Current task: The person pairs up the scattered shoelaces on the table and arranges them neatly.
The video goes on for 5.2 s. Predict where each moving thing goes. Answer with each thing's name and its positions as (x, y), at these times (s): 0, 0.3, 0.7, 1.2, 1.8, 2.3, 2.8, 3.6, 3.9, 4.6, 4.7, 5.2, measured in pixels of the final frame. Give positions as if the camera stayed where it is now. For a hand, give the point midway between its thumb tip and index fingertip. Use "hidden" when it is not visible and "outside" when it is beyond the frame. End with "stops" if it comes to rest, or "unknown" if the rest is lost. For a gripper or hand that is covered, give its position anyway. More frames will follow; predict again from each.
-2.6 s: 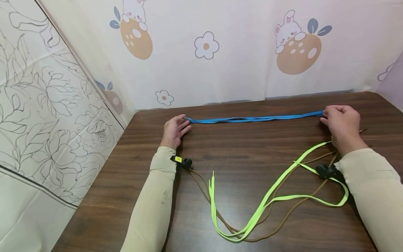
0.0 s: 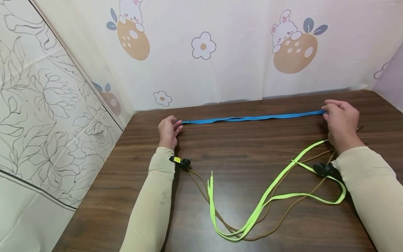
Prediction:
neon green shoelace: (278, 197) (278, 197) (278, 197) (278, 197) (278, 197) (278, 197) (278, 197) (278, 198) (277, 198) (275, 198) (274, 198) (270, 199)
left hand: (180, 117) (190, 115) (200, 117) (208, 118) (207, 116) (211, 115) (217, 118) (218, 120) (219, 120) (224, 121) (224, 121) (235, 127)
right hand: (331, 101) (331, 101) (325, 101) (303, 108) (284, 133) (288, 143) (294, 155) (294, 157) (289, 154) (279, 141) (278, 140) (273, 135)

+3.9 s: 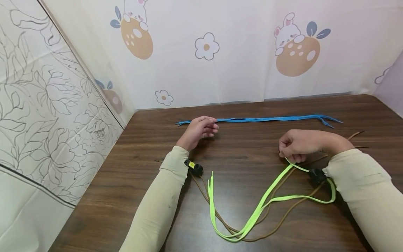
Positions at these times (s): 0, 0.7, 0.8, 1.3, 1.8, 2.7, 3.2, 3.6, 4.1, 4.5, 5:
neon green shoelace: (277, 200) (275, 199) (275, 199) (270, 201) (270, 201) (267, 203) (266, 205) (265, 204) (264, 206) (260, 204) (244, 193)
left hand: (220, 120) (225, 122) (226, 121) (237, 128) (252, 138) (263, 152) (261, 147) (257, 144) (251, 141) (250, 136) (247, 133)
right hand: (291, 156) (281, 143) (280, 142) (275, 136) (273, 136) (269, 136) (272, 134) (273, 134) (274, 129) (271, 133) (274, 138)

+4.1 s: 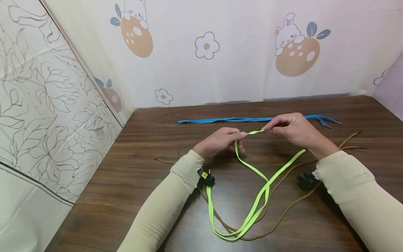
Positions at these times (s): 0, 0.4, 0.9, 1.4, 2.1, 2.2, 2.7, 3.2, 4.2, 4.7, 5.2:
neon green shoelace: (262, 206) (259, 203) (243, 192) (237, 187) (235, 182) (235, 180) (226, 165) (218, 147) (209, 126) (219, 110) (230, 102)
left hand: (250, 140) (249, 136) (246, 133) (244, 133) (242, 133) (243, 133) (236, 128) (226, 120) (219, 119) (222, 113) (210, 102)
right hand: (274, 129) (270, 133) (274, 138) (281, 133) (286, 133) (287, 133) (291, 130) (295, 126) (308, 113) (316, 113) (323, 111)

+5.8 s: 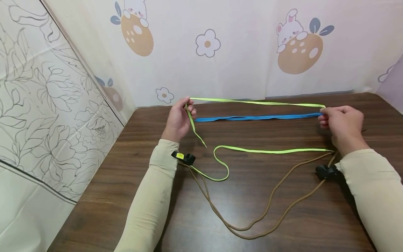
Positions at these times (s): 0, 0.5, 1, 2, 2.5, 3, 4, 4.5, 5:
neon green shoelace: (241, 101) (241, 105) (243, 107) (248, 109) (248, 112) (249, 114) (249, 123) stops
left hand: (195, 99) (192, 104) (182, 105) (180, 108) (181, 110) (181, 113) stops
right hand: (329, 108) (332, 109) (334, 108) (338, 111) (336, 113) (333, 115) (334, 118) (336, 117) (337, 118)

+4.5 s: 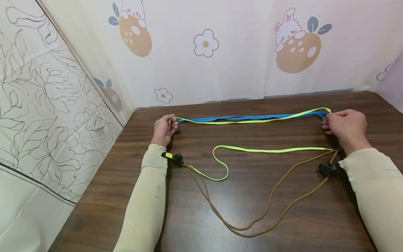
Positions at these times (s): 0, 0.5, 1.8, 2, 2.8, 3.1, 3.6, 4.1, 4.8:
left hand: (180, 115) (178, 115) (183, 110) (188, 110) (214, 115) (221, 122) (229, 134) (228, 145) (225, 147)
right hand: (335, 116) (336, 116) (325, 110) (317, 110) (289, 126) (284, 133) (282, 146) (280, 148) (284, 150)

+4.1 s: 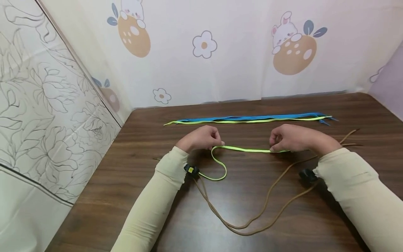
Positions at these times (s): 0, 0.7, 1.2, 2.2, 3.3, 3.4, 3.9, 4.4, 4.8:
neon green shoelace: (230, 148) (229, 146) (229, 145) (229, 143) (230, 135) (231, 135) (231, 131) (231, 128) (232, 127)
left hand: (226, 145) (223, 148) (219, 145) (221, 143) (225, 138) (224, 137) (219, 135) (212, 130) (208, 128)
right hand: (277, 148) (281, 150) (283, 151) (284, 145) (284, 132) (285, 132) (288, 127) (292, 126) (293, 124)

